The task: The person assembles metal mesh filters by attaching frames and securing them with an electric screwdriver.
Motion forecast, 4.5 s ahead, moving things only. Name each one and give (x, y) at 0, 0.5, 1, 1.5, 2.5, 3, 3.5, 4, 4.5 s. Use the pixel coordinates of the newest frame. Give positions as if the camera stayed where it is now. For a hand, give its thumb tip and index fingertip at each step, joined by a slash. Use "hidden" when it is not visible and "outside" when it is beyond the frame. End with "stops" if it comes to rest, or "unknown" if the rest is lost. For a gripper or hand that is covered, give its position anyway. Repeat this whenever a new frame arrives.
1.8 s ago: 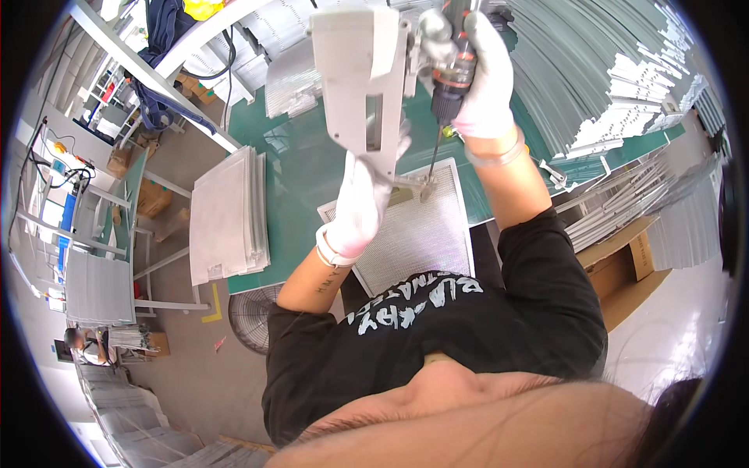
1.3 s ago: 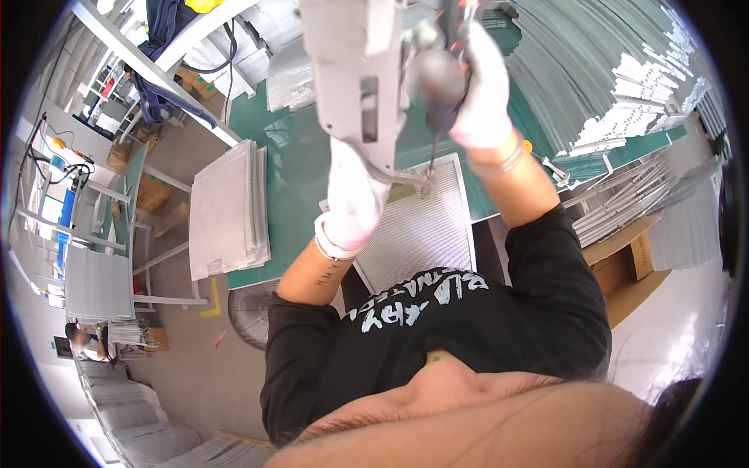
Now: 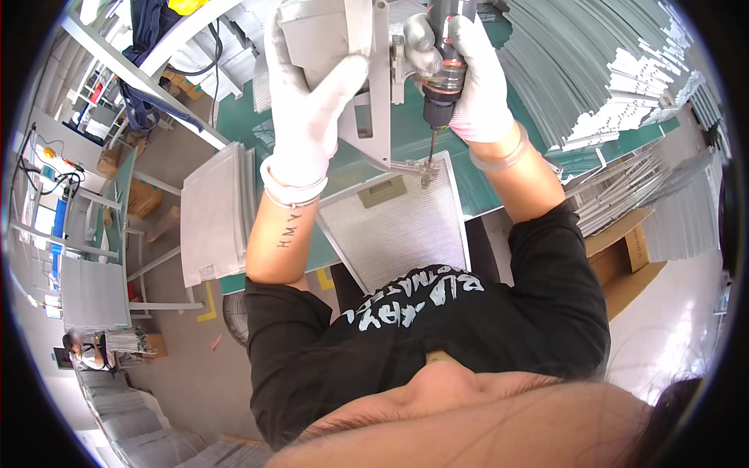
orange electric screwdriver with gray screw feeder: (445, 56) (449, 54) (444, 70) (457, 76) (466, 74) (463, 91) (450, 53) (477, 71) (477, 91)
left hand: (348, 61)/(304, 3) (343, 59)/(297, 6) (327, 68)/(301, 20) (331, 93)/(325, 59) (337, 105)/(344, 85) (339, 89)/(344, 73) (374, 141)/(356, 101) (382, 135)/(372, 109) (381, 144)/(372, 117)
right hand: (463, 16)/(435, 3) (464, 18)/(433, 17) (460, 51)/(419, 30) (481, 63)/(440, 56) (512, 41)/(456, 44) (514, 67)/(451, 70) (444, 32)/(422, 6) (468, 32)/(458, 42) (470, 58)/(469, 62)

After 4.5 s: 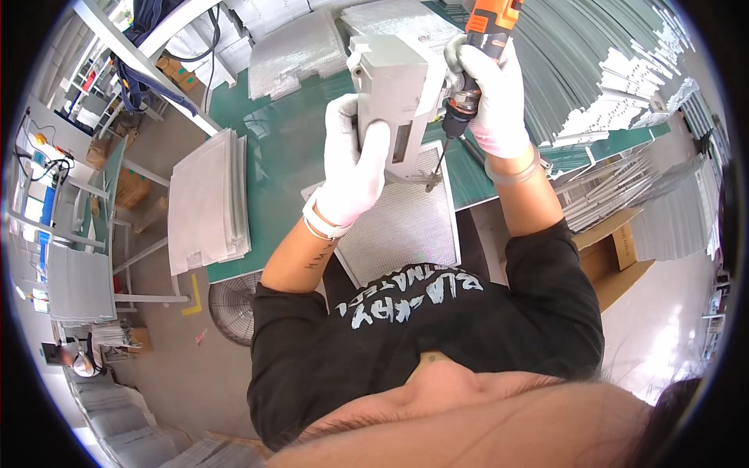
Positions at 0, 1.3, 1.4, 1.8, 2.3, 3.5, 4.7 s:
orange electric screwdriver with gray screw feeder: (472, 76) (464, 85) (460, 91) (464, 88) (475, 97) (470, 128) (476, 130)
left hand: (378, 125)/(369, 99) (404, 123)/(342, 43) (404, 99)/(355, 33) (404, 100)/(365, 50) (423, 187)/(390, 115) (406, 202)/(405, 188) (404, 230)/(393, 224)
right hand: (466, 45)/(465, 49) (450, 71)/(461, 50) (438, 87)/(461, 40) (450, 65)/(468, 35) (460, 104)/(455, 64) (463, 148)/(451, 115) (471, 152)/(454, 98)

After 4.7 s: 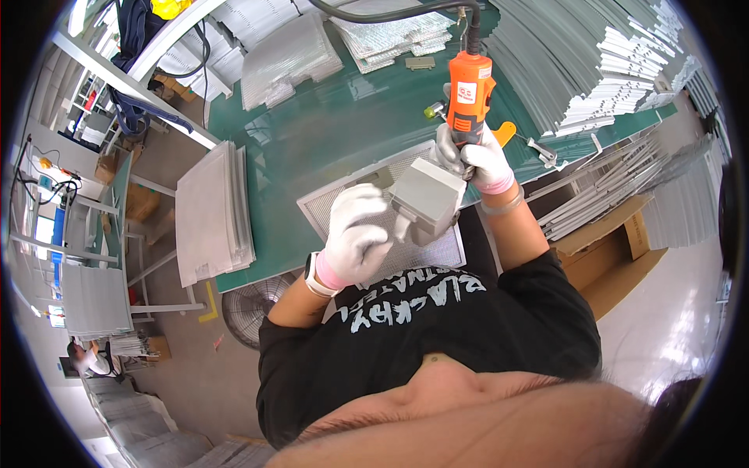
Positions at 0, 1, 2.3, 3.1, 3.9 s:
orange electric screwdriver with gray screw feeder: (465, 129) (471, 138) (468, 96) (454, 130) (476, 106)
left hand: (395, 238)/(383, 233) (451, 218)/(457, 199) (519, 194)/(515, 186) (455, 270)/(463, 174) (501, 215)/(508, 156)
right hand: (461, 152)/(441, 95) (504, 167)/(440, 103) (495, 161)/(448, 119) (467, 148)/(411, 104) (511, 198)/(516, 151)

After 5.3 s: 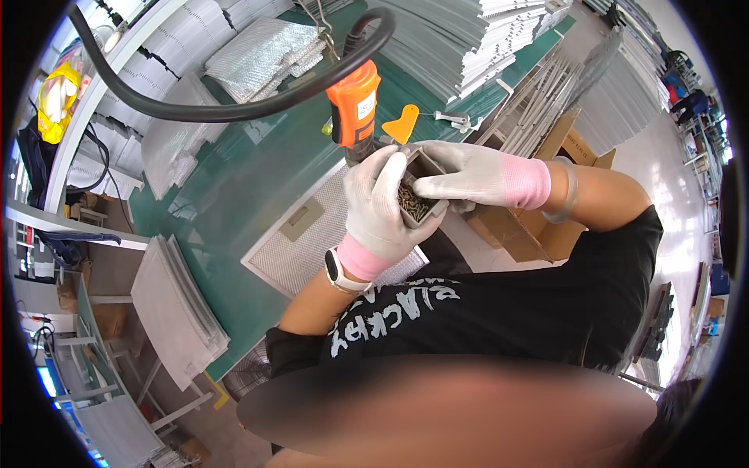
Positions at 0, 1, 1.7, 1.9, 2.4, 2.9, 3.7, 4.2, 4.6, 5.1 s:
orange electric screwdriver with gray screw feeder: (358, 129) (353, 120) (354, 121) (355, 120) (355, 122) (353, 122) (352, 117) (331, 102) (332, 107) (320, 105)
left hand: (432, 203)/(402, 149) (432, 203)/(403, 150) (431, 197)/(404, 146) (431, 197)/(403, 145) (429, 198)/(401, 148) (428, 199)/(398, 152) (426, 198)/(398, 150) (400, 209)/(359, 145) (392, 225)/(352, 159) (383, 220)/(342, 157)
right hand: (417, 187)/(408, 177) (424, 179)/(404, 174) (411, 186)/(404, 166) (421, 172)/(418, 172) (424, 179)/(421, 181) (426, 193)/(407, 175) (421, 192)/(403, 173) (425, 202)/(394, 138) (400, 221)/(387, 118) (433, 217)/(417, 130)

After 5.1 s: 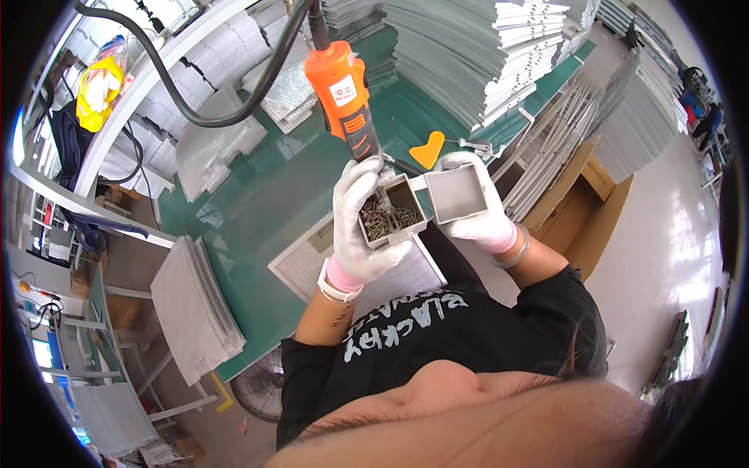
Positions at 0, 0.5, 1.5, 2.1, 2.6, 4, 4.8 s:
orange electric screwdriver with gray screw feeder: (355, 126) (368, 123) (387, 117) (392, 118) (391, 107) (374, 44) (340, 135)
framed metal mesh filter: (328, 260) (328, 260) (328, 260) (328, 260) (328, 260) (328, 260) (386, 292)
left hand: (406, 236)/(373, 175) (423, 235)/(351, 156) (365, 193)/(364, 150) (377, 209)/(368, 157) (421, 248)/(394, 171) (289, 200)/(260, 152) (374, 287)/(363, 266)
right hand: (452, 234)/(441, 154) (434, 230)/(390, 134) (431, 236)/(394, 200) (439, 233)/(398, 193) (418, 229)/(388, 162) outside (247, 136)/(236, 87)

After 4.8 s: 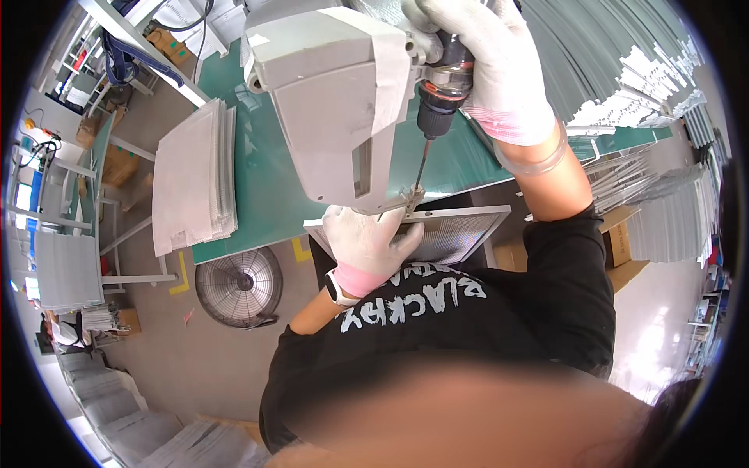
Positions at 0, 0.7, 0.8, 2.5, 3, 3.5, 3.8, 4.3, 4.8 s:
orange electric screwdriver with gray screw feeder: (447, 64) (453, 84) (453, 86) hidden hidden outside stops
framed metal mesh filter: (427, 234) (427, 235) (429, 239) (341, 140) (466, 226) hidden hidden hidden hidden
thin whitish sheet: hidden hidden hidden hidden hidden (192, 172) (193, 174) (152, 162) hidden
left hand: (411, 225)/(413, 197) (415, 224)/(420, 194) (419, 225)/(414, 208) (309, 59)/(293, 60) (446, 163)/(444, 133) (222, 205)/(193, 207) (219, 218)/(192, 213) (137, 224)/(133, 219) (160, 240)/(148, 237)
right hand: outside (423, 76)/(428, 19) (423, 77)/(424, 23) unknown

